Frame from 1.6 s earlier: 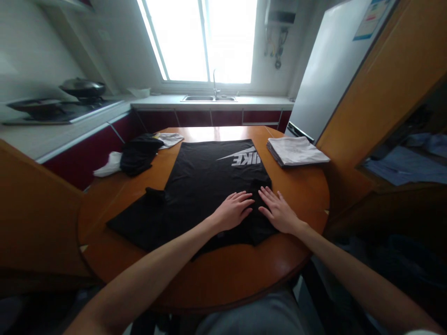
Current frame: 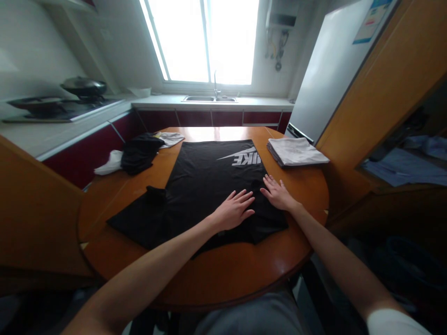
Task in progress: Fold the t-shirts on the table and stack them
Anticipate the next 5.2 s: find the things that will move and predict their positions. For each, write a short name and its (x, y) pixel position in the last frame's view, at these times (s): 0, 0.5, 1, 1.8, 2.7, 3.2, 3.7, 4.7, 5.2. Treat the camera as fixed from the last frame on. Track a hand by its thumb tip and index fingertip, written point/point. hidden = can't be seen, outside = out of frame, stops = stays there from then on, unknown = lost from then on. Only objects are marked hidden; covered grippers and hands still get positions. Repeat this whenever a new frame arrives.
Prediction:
left hand: (255, 212)/(257, 200) (255, 212)/(257, 200) (251, 204)/(253, 195) (246, 202)/(247, 203) (253, 205)/(257, 197) (268, 248)/(282, 227) (268, 256)/(283, 233) (252, 212)/(256, 199) unknown
right hand: (260, 189)/(260, 179) (265, 186)/(263, 180) (259, 193)/(258, 179) (258, 193)/(258, 180) (270, 179)/(269, 169) (271, 178)/(267, 173) (261, 191)/(258, 180) (263, 208)/(261, 192) (265, 164)/(264, 158)

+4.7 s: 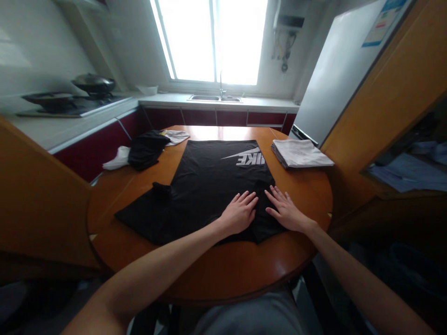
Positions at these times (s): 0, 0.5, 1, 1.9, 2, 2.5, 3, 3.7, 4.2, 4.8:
black Nike t-shirt: (214, 186) (217, 186) (219, 185) (221, 184) (221, 184) (221, 184) (225, 187) (221, 188) (226, 187) (226, 184)
right hand: (266, 208)/(264, 192) (270, 165)/(269, 159) (270, 160)/(268, 158) (272, 164)/(268, 162) (271, 164)/(267, 163) (267, 166)/(263, 165) (217, 198)/(210, 198) (188, 180)/(186, 183) (194, 200)/(189, 193) (202, 188)/(199, 183)

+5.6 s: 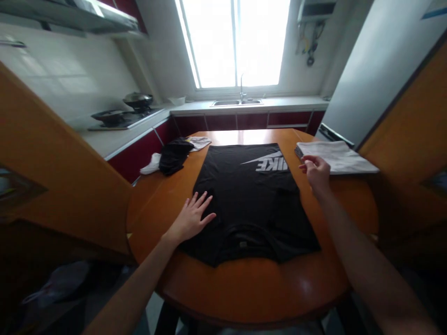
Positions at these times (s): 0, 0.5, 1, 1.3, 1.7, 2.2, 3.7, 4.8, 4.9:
left hand: (216, 214)/(214, 196) (229, 212)/(230, 195) (191, 182)/(195, 177) (216, 195)/(220, 189) (200, 190)/(205, 182) (209, 200)/(216, 193) (222, 210)/(221, 192) (201, 239)/(208, 232) (198, 249)/(205, 244)
right hand: (308, 163)/(304, 159) (317, 167)/(314, 162) (311, 169)/(308, 164) (312, 169)/(308, 164) (308, 170)/(303, 166) (304, 173)/(300, 169) (300, 173)/(296, 170) (294, 216)/(288, 214) (298, 230)/(292, 229)

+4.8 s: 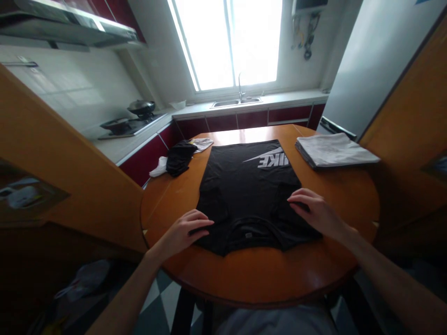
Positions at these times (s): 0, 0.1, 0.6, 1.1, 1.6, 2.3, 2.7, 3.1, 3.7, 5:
black Nike t-shirt: (248, 191) (248, 191) (248, 195) (247, 195) (247, 198) (246, 193) (247, 187) (247, 182) stops
left hand: (208, 232)/(214, 226) (206, 241)/(212, 237) (199, 243)/(219, 236) (191, 238)/(201, 237) (189, 248)/(199, 248) (193, 215)/(198, 212) (204, 197)/(204, 195) (205, 182)/(203, 181) (206, 184)/(206, 183) (218, 187)/(220, 181)
right hand: (292, 206)/(287, 205) (297, 219)/(291, 218) (311, 243)/(303, 243) (312, 235)/(302, 233) (318, 240)/(304, 239) (302, 201)/(298, 201) (286, 184)/(286, 184) (283, 169)/(283, 169) (279, 172)/(279, 172) (277, 180)/(268, 175)

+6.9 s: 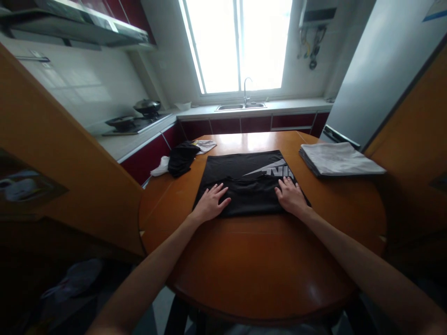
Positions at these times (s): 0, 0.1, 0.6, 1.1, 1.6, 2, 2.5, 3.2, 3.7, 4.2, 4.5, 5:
left hand: (230, 199)/(228, 188) (227, 198)/(225, 187) (226, 196)/(223, 185) (233, 201)/(232, 188) (234, 202)/(232, 188) (233, 202)/(231, 189) (291, 196)/(300, 192) (301, 197)/(304, 190) (304, 199)/(305, 189) (306, 200)/(305, 188) (301, 186)/(303, 177) (228, 189)/(232, 182)
right hand: (276, 188)/(279, 181) (275, 190)/(278, 182) (273, 188)/(278, 180) (262, 195)/(263, 185) (270, 191)/(276, 182) (301, 176)/(298, 180) (312, 204)/(303, 201) (304, 202)/(305, 202) (308, 205)/(309, 208) (310, 198)/(312, 201) (316, 200)/(312, 198) (295, 210)/(287, 196)

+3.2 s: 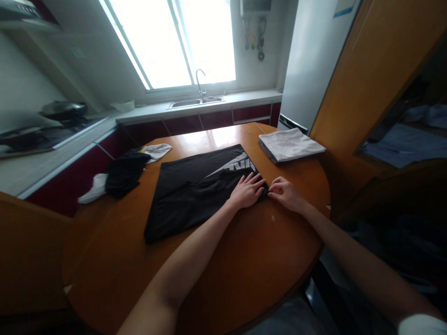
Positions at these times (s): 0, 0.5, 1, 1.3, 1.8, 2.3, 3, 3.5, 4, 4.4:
black Nike t-shirt: (205, 189) (204, 189) (206, 188) (209, 188) (209, 188) (209, 188) (209, 189) (209, 196) (206, 236) (213, 214)
left hand: (264, 189)/(266, 181) (267, 190)/(267, 180) (268, 192)/(267, 180) (261, 180)/(262, 169) (185, 200)/(191, 191) (171, 229)/(172, 213) (146, 243)/(164, 230) (140, 258)/(150, 253) (85, 309)/(99, 299) (146, 215)/(146, 213)
right hand: (268, 193)/(269, 193) (271, 195)/(272, 198) (272, 189)/(274, 190) (277, 189)/(273, 187) (260, 204)/(251, 191) (262, 203)/(254, 191) (268, 196)/(259, 198) (274, 202)/(268, 203) (285, 202)/(280, 200) (252, 172)/(248, 173)

